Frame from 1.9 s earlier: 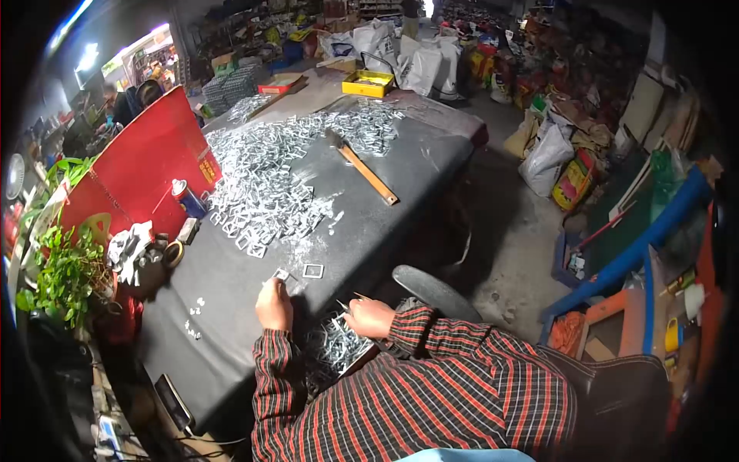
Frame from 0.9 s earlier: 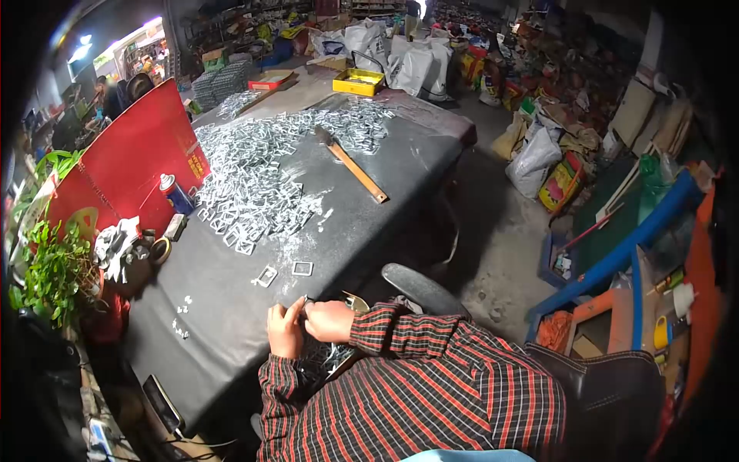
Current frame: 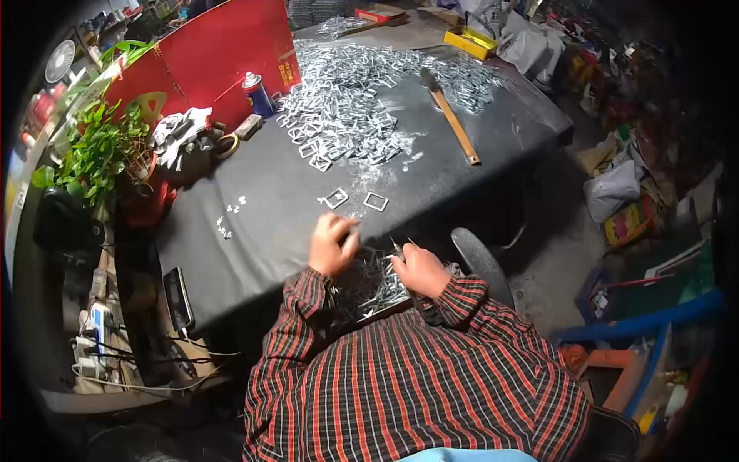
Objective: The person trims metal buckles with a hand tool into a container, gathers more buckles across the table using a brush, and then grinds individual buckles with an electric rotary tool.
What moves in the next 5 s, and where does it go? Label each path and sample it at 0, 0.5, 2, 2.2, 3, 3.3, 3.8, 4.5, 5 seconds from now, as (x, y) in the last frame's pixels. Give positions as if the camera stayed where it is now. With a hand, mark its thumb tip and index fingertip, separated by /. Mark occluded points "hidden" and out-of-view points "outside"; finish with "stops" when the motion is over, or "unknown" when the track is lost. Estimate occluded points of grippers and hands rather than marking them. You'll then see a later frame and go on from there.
black electric rotary tool: (409, 266) (395, 259) (375, 243) (375, 241) (409, 248) (406, 253) (393, 259) (381, 239) (375, 241)
rectangular metal buckle: (336, 199) (353, 207) (363, 234) (364, 234) hidden hidden hidden hidden hidden
rectangular metal buckle: (375, 201) (375, 201) (375, 201) (375, 201) (378, 202) (379, 202) (369, 223) (372, 230) (369, 231)
left hand: (348, 229)/(352, 212) (348, 215)/(352, 203) (351, 249)/(361, 230) (350, 248)/(361, 230) (373, 196)/(376, 188) (371, 209)/(374, 203) (364, 237)/(374, 221) (358, 244)/(367, 227) (356, 245)/(365, 229)
right hand: (389, 259)/(401, 260) (390, 262)/(401, 263) (371, 249)/(385, 249) (370, 247)/(383, 246) (402, 253)/(414, 256) (400, 256)/(411, 258) (391, 266)/(403, 266) (378, 244)/(390, 244) (373, 253)/(386, 251)

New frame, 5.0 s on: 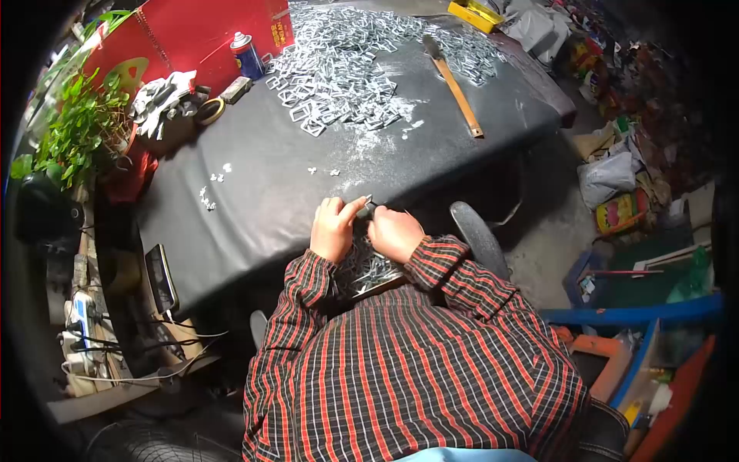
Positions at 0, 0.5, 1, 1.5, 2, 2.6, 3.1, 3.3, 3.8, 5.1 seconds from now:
black electric rotary tool: (372, 213) (428, 257) (283, 200) (217, 197) (211, 208) stops
orange tin tray with gold interior: (368, 268) (368, 268) (368, 268) (368, 268) (363, 264) (389, 279) (570, 202) (581, 185) (533, 186) (547, 120)
left hand: (351, 217)/(362, 201) (254, 182)/(256, 173) (315, 230)/(277, 191) (222, 213)/(199, 194) (289, 292)/(273, 286) (319, 328)/(315, 315) (521, 186)/(516, 177) (523, 164)/(524, 153) (336, 252)/(331, 237) (334, 263)/(328, 245)
right hand: (370, 226)/(383, 225) (409, 226)/(419, 226) (313, 175)/(320, 161) (518, 180)/(516, 158) (419, 226)/(424, 217) (437, 253)/(431, 250) (620, 224)/(613, 218) (627, 193)/(621, 191) (555, 171)/(563, 166) (580, 155)/(574, 148)

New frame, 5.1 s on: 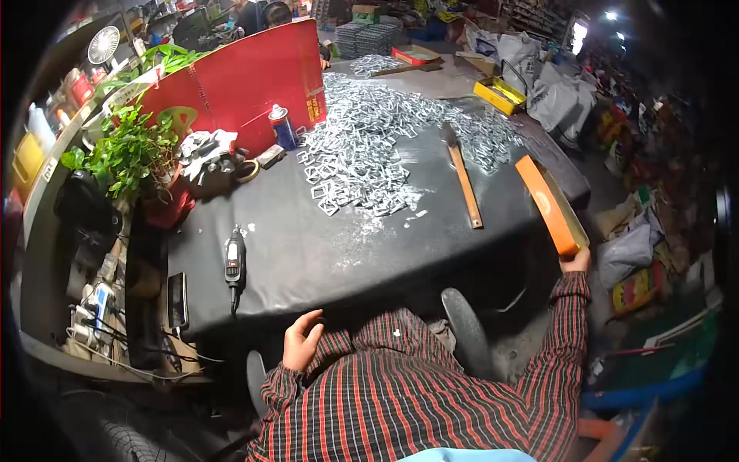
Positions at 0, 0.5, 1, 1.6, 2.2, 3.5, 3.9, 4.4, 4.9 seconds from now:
orange tin tray with gold interior: (552, 207) (514, 172) stops
long wooden-handled brush: (463, 176) (463, 176) (449, 146) (406, 122) (392, 149) (424, 139) (431, 136) (403, 135) (416, 170)
heap of silver metal buckles: (358, 164) (358, 164) (358, 164) (362, 163) (361, 172) (364, 186) (364, 186) (377, 181) (370, 188)
left hand: (321, 327)/(320, 311) (313, 229)/(315, 213) (328, 131)/(325, 122) (346, 120)/(333, 112) (345, 140)/(335, 136) (324, 131)/(315, 126) (335, 145)/(329, 137) (365, 138)/(362, 125) (359, 183)/(364, 172)
right hand: (580, 241)/(576, 235) (482, 172)/(482, 178) (461, 161)/(463, 159) (415, 126)/(419, 127) (396, 154)/(401, 155) (439, 147)/(440, 144) (440, 144)/(442, 144) (409, 143)/(413, 145) (429, 181)/(432, 182)

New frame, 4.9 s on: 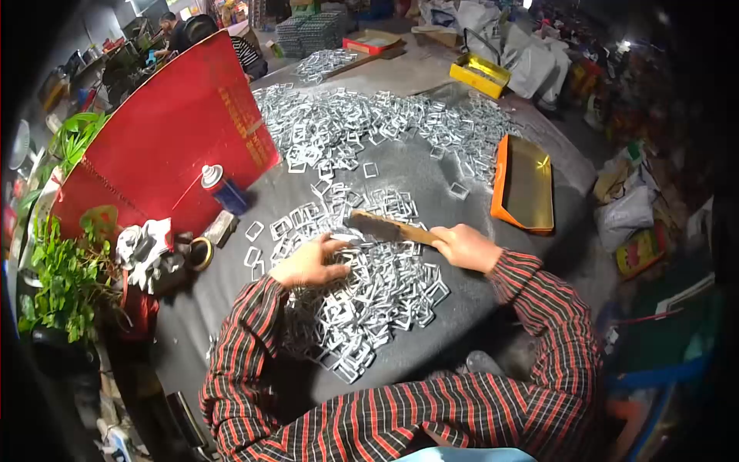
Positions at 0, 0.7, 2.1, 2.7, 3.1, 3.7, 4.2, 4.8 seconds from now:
black electric rotary tool: (221, 372) (221, 372) (221, 372) (221, 372) (225, 377) (217, 365) (208, 414) (205, 394)
long wooden-handled brush: (418, 234) (401, 166) (422, 186) (436, 227) stops
heap of silver metal buckles: (360, 277) (355, 272) (341, 275) stops
left hand: (343, 270)/(345, 246) (289, 209)/(286, 195) (323, 366)/(311, 347) (289, 428)/(275, 416) outside (221, 403)/(191, 395) (209, 424)/(182, 421) (213, 417)/(186, 410)
right hand: (437, 244)/(440, 241) (410, 171)/(416, 172) (427, 196)/(432, 197) (435, 205)/(448, 186) unknown

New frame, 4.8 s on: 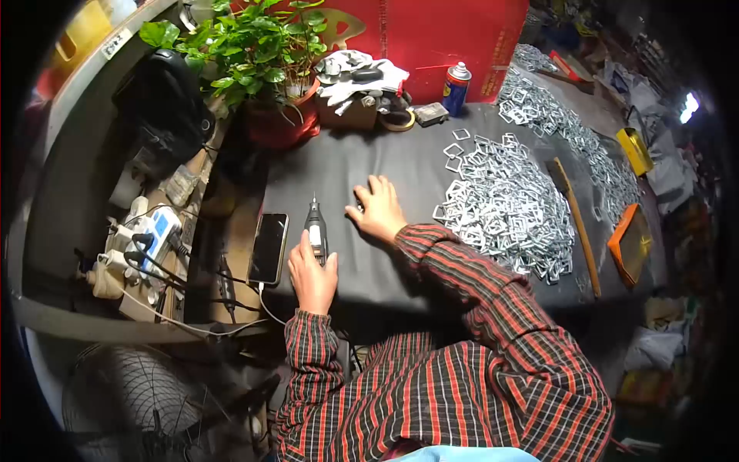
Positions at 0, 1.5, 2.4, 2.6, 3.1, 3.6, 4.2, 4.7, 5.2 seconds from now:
left hand: (328, 257)/(303, 233) (550, 350)/(561, 346) unknown
right hand: (360, 201)/(365, 188) (552, 326)/(543, 331) unknown

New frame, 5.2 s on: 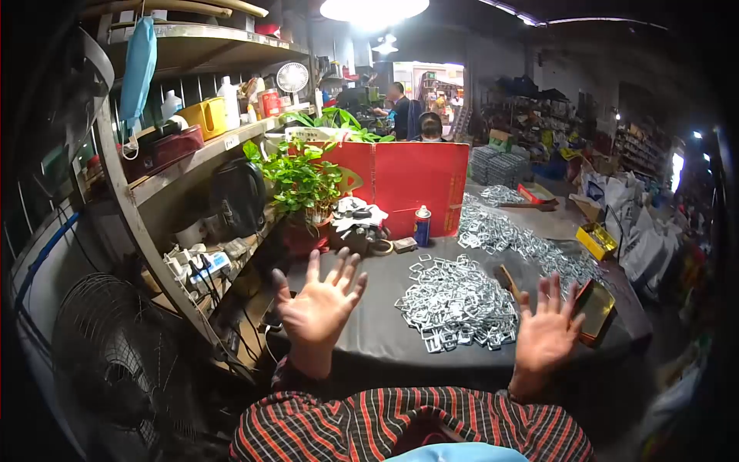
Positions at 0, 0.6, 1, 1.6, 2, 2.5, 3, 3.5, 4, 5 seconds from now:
black electric rotary tool: (309, 311) (309, 311) (309, 311) (309, 311) (309, 311) (309, 311) (309, 311) (309, 311) (309, 311) (441, 372)
left hand: (271, 270)/(318, 244) (318, 360)/(276, 347) (330, 375)/(307, 354) (242, 347)/(264, 341) (218, 353)/(240, 343) (205, 369)/(231, 356) (198, 398)/(220, 383) (203, 392)/(226, 377) (380, 306)/(380, 295) (426, 387)/(430, 362)
right hand: (582, 312)/(564, 277) (585, 297)/(610, 282) (659, 253)/(668, 242) (627, 363)/(618, 352) (642, 377)/(632, 363) (628, 332)/(616, 344) (563, 276)/(556, 296) (562, 277)/(555, 298) (596, 413)/(581, 427) (445, 363)/(435, 363)

